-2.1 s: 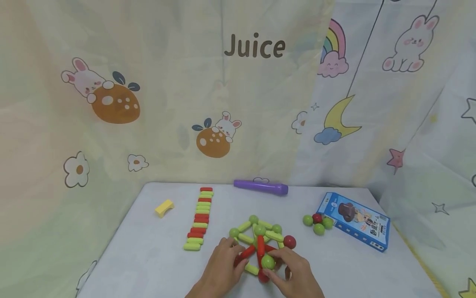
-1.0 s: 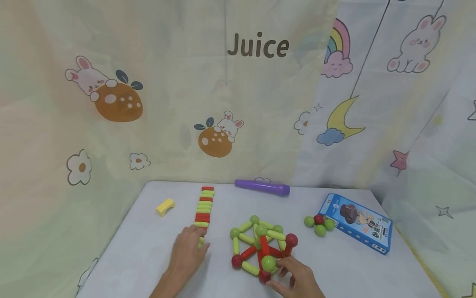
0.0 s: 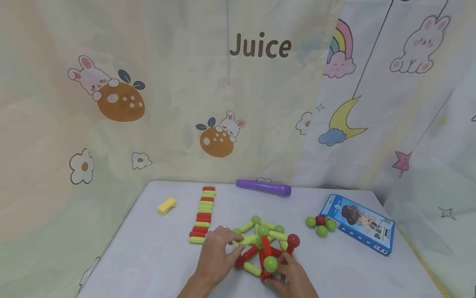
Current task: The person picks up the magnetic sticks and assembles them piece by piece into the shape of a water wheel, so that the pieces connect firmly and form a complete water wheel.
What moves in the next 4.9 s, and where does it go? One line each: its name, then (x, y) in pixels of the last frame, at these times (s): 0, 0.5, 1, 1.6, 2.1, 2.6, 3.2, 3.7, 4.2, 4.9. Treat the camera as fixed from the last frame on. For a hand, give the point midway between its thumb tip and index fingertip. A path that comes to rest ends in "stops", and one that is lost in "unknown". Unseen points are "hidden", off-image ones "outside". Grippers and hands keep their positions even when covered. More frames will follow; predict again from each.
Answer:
green magnetic stick: (248, 241) (253, 239) (257, 240) (262, 236) (262, 236) (262, 235) (262, 235) (262, 236) (260, 239) (260, 240)
green magnetic stick: (196, 240) (196, 240) (196, 240) (198, 243) (199, 245) (254, 254) (256, 256) (257, 257) (259, 262) (261, 263)
green magnetic ball: (331, 224) (331, 224) (331, 224) (331, 224) (331, 224) (331, 224) (331, 224) (330, 224) (332, 228) (277, 259)
left hand: (246, 244) (253, 244) (247, 261) (218, 248) (200, 250) (258, 259) (257, 255) (251, 252) (250, 258) (250, 262)
right hand: (268, 282) (268, 283) (275, 279) (284, 269) (283, 268) (283, 263) (299, 253) (334, 229) (333, 231) (278, 261)

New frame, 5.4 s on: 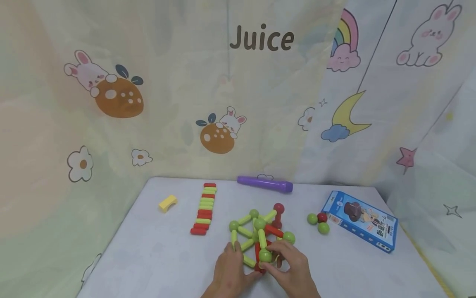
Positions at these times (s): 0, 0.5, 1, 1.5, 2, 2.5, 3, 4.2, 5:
green magnetic stick: (263, 238) (264, 240) (264, 241) (264, 241) (265, 240) (266, 241) (272, 241) (272, 230) (272, 230)
green magnetic ball: (266, 256) (268, 258) (269, 258) (269, 258) (269, 257) (271, 258) (278, 258) (285, 242) (285, 242)
red magnetic stick: (199, 232) (199, 232) (199, 235) (216, 239) (249, 233) (251, 234) (255, 237) (257, 233) (258, 234)
red magnetic stick: (202, 226) (202, 226) (202, 226) (202, 226) (202, 226) (202, 226) (202, 227) (252, 254) (253, 256)
left hand: (251, 260) (223, 247) (196, 242) (214, 247) (247, 241) (223, 236) (200, 232) (255, 258) (248, 253)
right hand: (265, 258) (267, 264) (262, 273) (263, 274) (262, 272) (264, 272) (271, 269) (274, 254) (326, 230)

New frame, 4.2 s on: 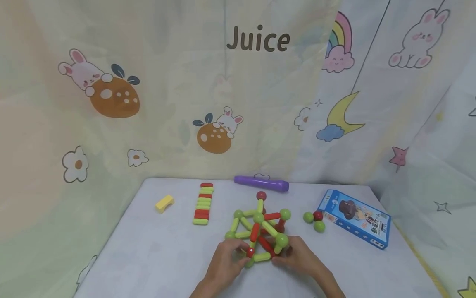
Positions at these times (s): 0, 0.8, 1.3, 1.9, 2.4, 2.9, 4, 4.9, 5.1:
red magnetic stick: (250, 252) (251, 255) (252, 254) (253, 259) (253, 259) hidden hidden (256, 262) (254, 264)
green magnetic ball: (319, 226) (319, 227) (296, 235) (257, 250) (257, 249) (257, 249) (256, 249) (260, 253) (257, 254)
left hand: (253, 257) (246, 252) (246, 251) (248, 253) (249, 253) (248, 253) (241, 248) (244, 255) (219, 230)
right hand: (271, 252) (321, 229) (296, 238) (257, 253) (256, 253) (256, 250) (260, 252) (281, 255) (279, 260)

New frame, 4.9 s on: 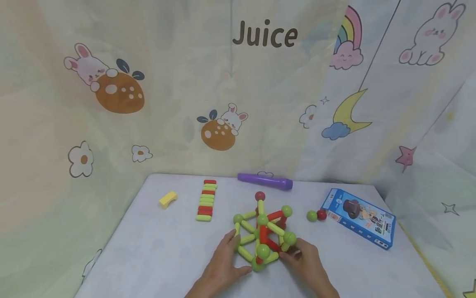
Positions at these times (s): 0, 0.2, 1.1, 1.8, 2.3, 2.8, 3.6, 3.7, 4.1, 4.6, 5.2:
green magnetic stick: (276, 228) (276, 232) (270, 235) (267, 235) (267, 235) (266, 236) (261, 236) (259, 235) (254, 228) stops
green magnetic ball: (290, 238) (289, 243) (282, 247) (277, 249) (276, 250) (275, 251) (263, 252) (257, 251) (245, 240) stops
red magnetic stick: (263, 234) (262, 236) (256, 236) (253, 233) (254, 231) (253, 230) (248, 228) (247, 225) (249, 215) stops
red magnetic stick: (260, 260) (257, 261) (248, 261) hidden hidden hidden (235, 245) (233, 239) hidden hidden hidden
green magnetic ball: (263, 251) (260, 252) (251, 252) hidden hidden hidden (235, 234) (233, 229) (235, 213) stops
green magnetic stick: (204, 218) (207, 221) (221, 234) (263, 254) (264, 253) (262, 250) (249, 243) (245, 240) (240, 226) stops
red magnetic stick: (205, 213) (205, 213) (205, 213) (205, 213) (205, 213) (205, 213) (205, 213) (205, 213) (205, 214) (206, 215) (220, 224)
left hand: (247, 252) (222, 227) (218, 241) (260, 260) (264, 257) (262, 255) (236, 257) (234, 249) (216, 224) (202, 218) (219, 228)
right hand: (284, 253) (282, 258) (274, 263) (269, 262) (269, 262) (268, 263) (285, 250) (284, 254) (273, 260) stops

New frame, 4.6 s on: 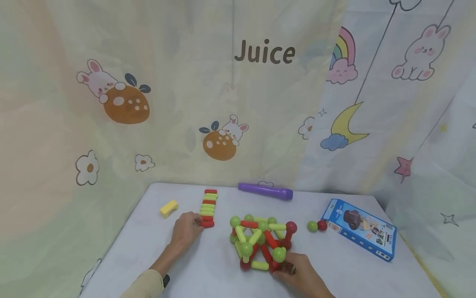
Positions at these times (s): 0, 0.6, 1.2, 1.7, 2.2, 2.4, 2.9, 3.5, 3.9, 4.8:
magnetic stick and ball wheel assembly: (262, 241) (262, 241) (263, 240) (262, 240) (262, 242) (262, 242) (263, 241) (261, 243) (261, 242) (251, 241)
green magnetic stick: (255, 237) (255, 237) (256, 235) (257, 235) (254, 237) (254, 237) (255, 237) (252, 237) (251, 237) (240, 232)
green magnetic ball: (246, 249) (246, 249) hidden hidden (245, 248) (245, 248) (245, 248) (241, 248) (239, 247) (229, 240)
green magnetic ball: (235, 222) (235, 221) (235, 222) (235, 221) (235, 221) (235, 221) (235, 221) (235, 219) (234, 219) (231, 211)
green magnetic stick: (241, 235) (240, 235) hidden hidden (240, 234) (240, 234) (240, 234) (238, 233) (237, 232) (228, 224)
red magnetic stick: (207, 223) (221, 232) (264, 253) (262, 252) (261, 251) (261, 251) (262, 251) (257, 253) (255, 253) hidden
red magnetic stick: (207, 219) (207, 219) (207, 219) (207, 219) (207, 219) (207, 219) (208, 223) (232, 252) (230, 251) (255, 251)
left hand: (203, 227) (220, 236) (263, 256) (259, 250) (199, 220) (201, 223) (205, 230) (229, 261) (234, 255) (256, 255)
right hand: (275, 273) (273, 271) (274, 269) (274, 270) (288, 263) (291, 255) (289, 249) (286, 253) (285, 254) (274, 264)

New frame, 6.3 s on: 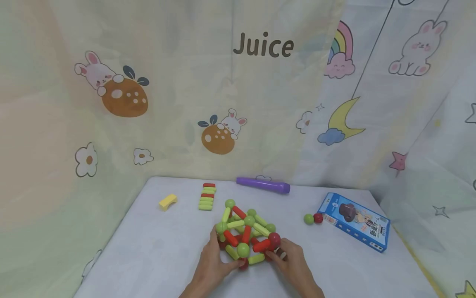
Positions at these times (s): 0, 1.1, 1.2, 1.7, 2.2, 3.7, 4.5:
green magnetic stick: (236, 223) (236, 224) (236, 224) (236, 224) (238, 227) (242, 236) (241, 244)
green magnetic ball: (222, 228) (222, 228) (222, 228) (223, 228) (224, 232) (232, 251) (234, 254)
red magnetic stick: (239, 212) (239, 212) (239, 212) (239, 212) (239, 214) (237, 221) hidden
green magnetic ball: (230, 204) (229, 204) (229, 204) (229, 203) (229, 206) (224, 219) hidden
green magnetic stick: (226, 215) (226, 216) (226, 215) (227, 216) (227, 219) (228, 235) (229, 243)
red magnetic stick: (231, 238) (232, 239) (232, 239) (233, 238) (236, 241) (248, 253) (249, 252)
red magnetic stick: (262, 246) (259, 245) (259, 245) (259, 246) (263, 245) (274, 240) (272, 246)
left hand: (233, 243) (235, 237) (235, 237) (231, 231) (233, 236) (227, 216) (229, 213)
right hand: (268, 253) (267, 256) (267, 256) (267, 256) (270, 253) (281, 224) (285, 223)

